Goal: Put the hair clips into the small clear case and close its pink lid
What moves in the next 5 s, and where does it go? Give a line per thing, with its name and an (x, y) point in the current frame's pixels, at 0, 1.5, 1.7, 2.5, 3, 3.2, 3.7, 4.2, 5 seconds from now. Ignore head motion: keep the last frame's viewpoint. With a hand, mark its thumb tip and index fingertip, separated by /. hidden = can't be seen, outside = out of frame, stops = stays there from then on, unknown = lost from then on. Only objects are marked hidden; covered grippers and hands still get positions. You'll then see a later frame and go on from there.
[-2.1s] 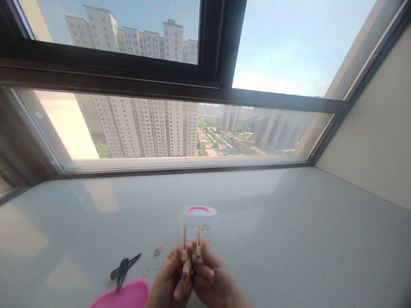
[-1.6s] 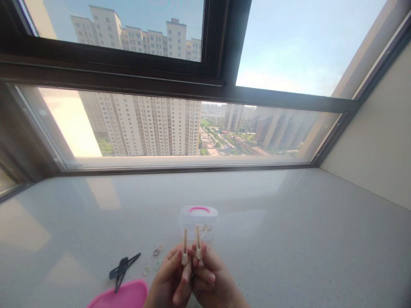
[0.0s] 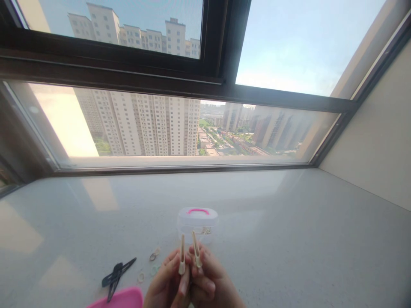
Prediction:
right hand: (199, 249)/(190, 255) (202, 257)/(189, 259) (201, 258)/(186, 259) (206, 257)/(188, 245) (204, 255)/(191, 237) (204, 254)/(192, 236) (202, 255)/(191, 239) (205, 255)/(195, 246) (205, 251)/(191, 241)

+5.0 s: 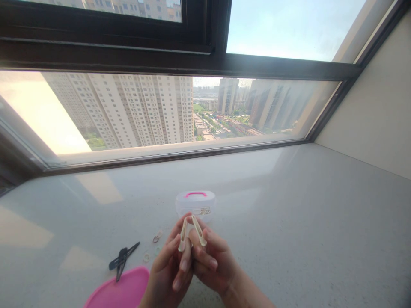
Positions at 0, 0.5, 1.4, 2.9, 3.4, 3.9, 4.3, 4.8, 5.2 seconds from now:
right hand: (204, 231)/(190, 223) (205, 230)/(192, 214) (205, 230)/(191, 225) (208, 239)/(200, 242) (210, 237)/(199, 243) (205, 246)/(196, 242) (206, 243)/(199, 241) (207, 237)/(198, 238) (208, 242)/(200, 240)

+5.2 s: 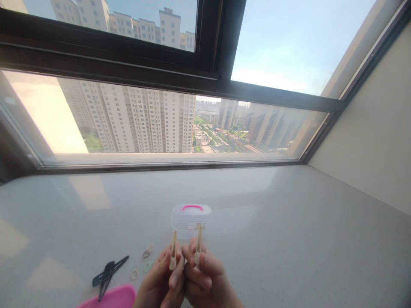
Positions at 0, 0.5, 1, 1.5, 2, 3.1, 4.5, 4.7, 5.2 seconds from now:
left hand: (176, 253)/(177, 280) (175, 253)/(178, 265) (176, 256)/(179, 267) (175, 255)/(176, 265) (173, 253)/(172, 268) (176, 252)/(179, 265) (178, 253)/(180, 264) (175, 252)/(181, 261) (173, 253)/(181, 258)
right hand: (203, 259)/(195, 257) (201, 259)/(195, 256) (201, 258)/(195, 262) (200, 262)/(194, 266) (202, 257)/(196, 266) (200, 247)/(194, 261) (203, 253)/(196, 261) (203, 254)/(195, 261) (203, 257)/(193, 254)

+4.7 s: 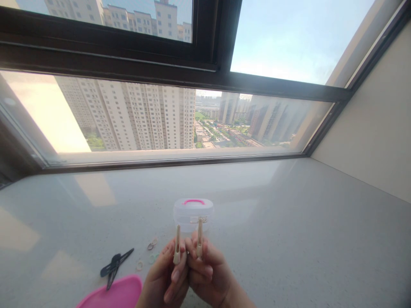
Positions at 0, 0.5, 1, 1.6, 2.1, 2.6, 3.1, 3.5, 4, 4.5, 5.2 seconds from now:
left hand: (178, 244)/(184, 253) (176, 245)/(183, 249) (175, 247)/(184, 254) (178, 249)/(181, 261) (180, 249)/(183, 256) (182, 246)/(188, 256) (178, 248)/(185, 256) (178, 246)/(184, 253) (179, 248)/(187, 247) (177, 245)/(180, 249) (179, 247)/(184, 249)
right hand: (205, 246)/(197, 253) (205, 248)/(196, 246) (207, 251)/(198, 250) (205, 252)/(193, 247) (205, 247)/(196, 252) (204, 245)/(197, 246) (200, 247)/(193, 239) (196, 236)/(187, 226) (198, 239)/(191, 224) (194, 243)/(190, 228) (198, 244)/(194, 241)

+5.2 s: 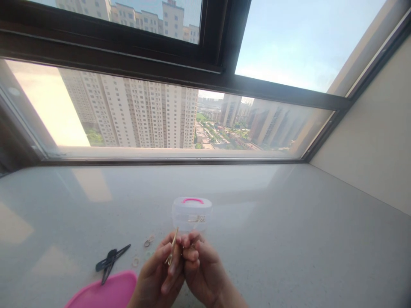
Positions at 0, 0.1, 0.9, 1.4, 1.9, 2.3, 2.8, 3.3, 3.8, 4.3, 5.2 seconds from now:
beige alligator hair clip: (192, 242) (195, 235) (192, 239) (193, 238) (196, 232) (199, 234) (198, 236) (196, 237) (198, 239) stops
left hand: (176, 244)/(181, 246) (178, 244)/(183, 247) (178, 237)/(182, 245) (180, 236)/(184, 243) (179, 241)/(184, 249) (171, 242)/(180, 254) (172, 240)/(180, 256) (168, 241)/(181, 252) (169, 239)/(179, 254) (168, 245)/(178, 253) (166, 242)/(178, 251)
right hand: (196, 242)/(191, 239) (198, 236)/(189, 237) (193, 229)/(187, 237) (194, 231)/(189, 234) (198, 233)/(191, 234) (200, 234)/(194, 236) (200, 236)/(195, 237) (199, 239)/(194, 238) (198, 243)/(194, 241) (201, 248)/(189, 234) (203, 248)/(193, 244)

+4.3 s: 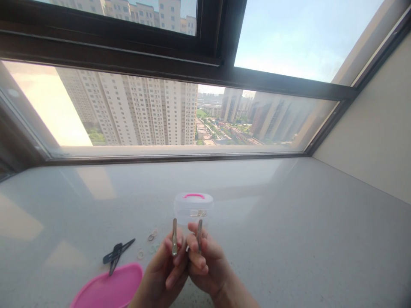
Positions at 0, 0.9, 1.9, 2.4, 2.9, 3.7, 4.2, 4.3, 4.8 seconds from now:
right hand: (203, 242)/(191, 228) (204, 241)/(195, 238) (205, 238)/(195, 234) (197, 241)/(194, 232) (197, 241)/(193, 231) (209, 240)/(196, 233) stops

